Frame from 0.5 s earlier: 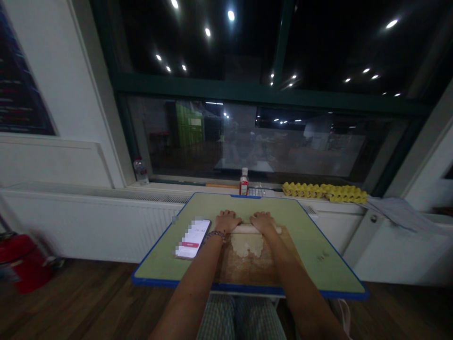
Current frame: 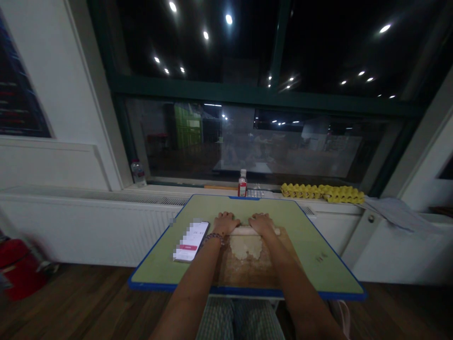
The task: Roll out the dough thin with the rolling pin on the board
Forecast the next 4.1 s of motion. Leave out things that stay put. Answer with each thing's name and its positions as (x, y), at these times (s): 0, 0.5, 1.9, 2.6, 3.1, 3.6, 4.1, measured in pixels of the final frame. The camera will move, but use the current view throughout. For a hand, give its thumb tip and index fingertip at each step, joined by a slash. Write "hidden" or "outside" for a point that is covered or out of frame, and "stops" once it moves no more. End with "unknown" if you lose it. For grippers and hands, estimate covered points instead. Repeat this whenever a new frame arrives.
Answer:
right hand: (250, 223)/(254, 218) (250, 224)/(254, 219) (250, 223)/(254, 219) (248, 225)/(253, 220) (247, 232)/(250, 226) stops

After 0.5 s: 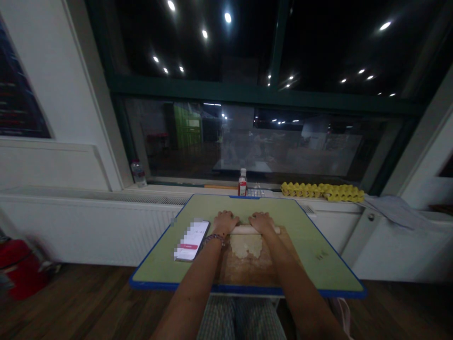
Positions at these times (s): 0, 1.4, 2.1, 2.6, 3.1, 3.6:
left hand: (238, 222)/(235, 220) (237, 220)/(235, 219) (240, 223)/(238, 222) (239, 227)/(240, 228) (240, 230)/(242, 231) (243, 228)/(241, 223)
right hand: (250, 223)/(254, 218) (250, 223)/(254, 218) (248, 224)/(253, 220) (247, 231)/(250, 226) stops

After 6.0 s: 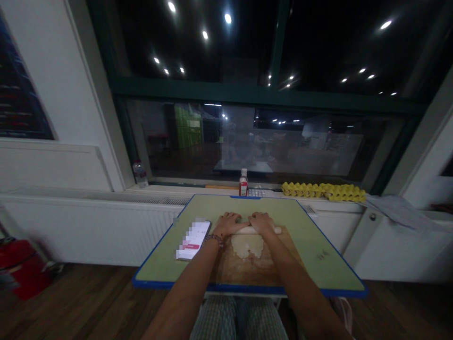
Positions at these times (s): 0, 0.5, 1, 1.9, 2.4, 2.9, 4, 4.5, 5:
wooden rolling pin: (248, 230) (248, 232) (249, 234) (249, 234) (249, 233) (249, 233) (249, 251) (249, 255) (250, 245)
left hand: (248, 223)/(241, 219) (251, 236)/(245, 225) (248, 234)/(246, 225) (250, 235)/(246, 227) (252, 235)/(245, 228) (250, 235)/(246, 227) (244, 265)/(243, 240) (227, 268)/(222, 242) (232, 242)/(226, 228)

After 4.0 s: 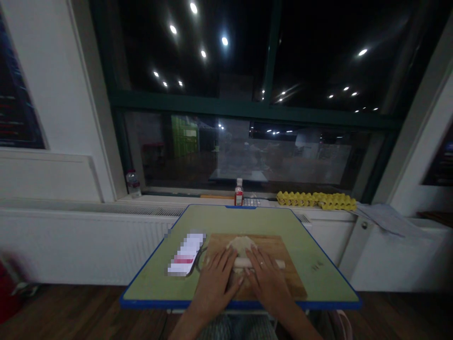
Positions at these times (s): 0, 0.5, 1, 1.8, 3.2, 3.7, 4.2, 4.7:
wooden rolling pin: (245, 263) (245, 267) (246, 256) (246, 254) (248, 272) (245, 261) (252, 255) (275, 236)
left hand: (240, 278)/(239, 251) (222, 282)/(218, 254) (228, 254)/(222, 239) (230, 252)/(223, 237) (232, 304)/(224, 272) (235, 268)/(231, 246) (231, 252)/(227, 232) (252, 256)/(245, 239)
right hand: (249, 270)/(246, 251) (270, 284)/(270, 260) (263, 259)/(261, 244) (263, 253)/(260, 246) (267, 296)/(266, 272) (259, 263)/(258, 245) (267, 262)/(267, 257) (281, 251)/(283, 245)

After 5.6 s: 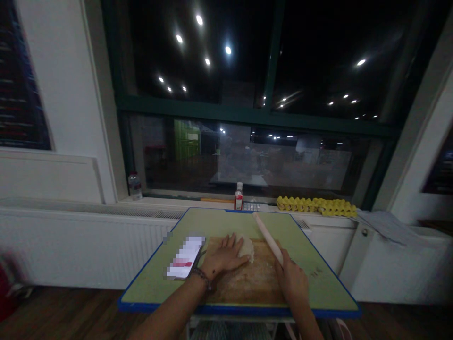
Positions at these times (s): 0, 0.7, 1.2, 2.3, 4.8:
wooden rolling pin: (271, 242) (270, 241) (264, 246) (247, 260) (240, 272)
flat pale dough: (243, 249) (246, 260) (243, 259) stops
left hand: (250, 257)/(242, 240) (248, 259)/(249, 246) (248, 272)/(250, 257) (236, 257)/(235, 249) (216, 280)/(223, 256)
right hand: (279, 261)/(280, 248) (279, 261)/(281, 250) (276, 264)/(277, 255) (261, 257)/(257, 255) unknown

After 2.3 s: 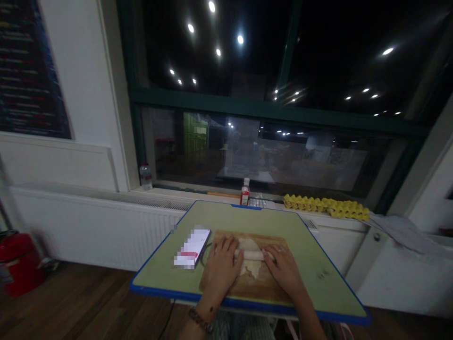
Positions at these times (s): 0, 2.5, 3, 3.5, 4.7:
wooden rolling pin: (251, 255) (244, 266) (242, 276) (242, 268) (244, 260)
left hand: (241, 251)/(239, 243) (220, 271)/(228, 249) (216, 277)/(221, 253) (232, 269)/(233, 244) (238, 249)/(241, 243)

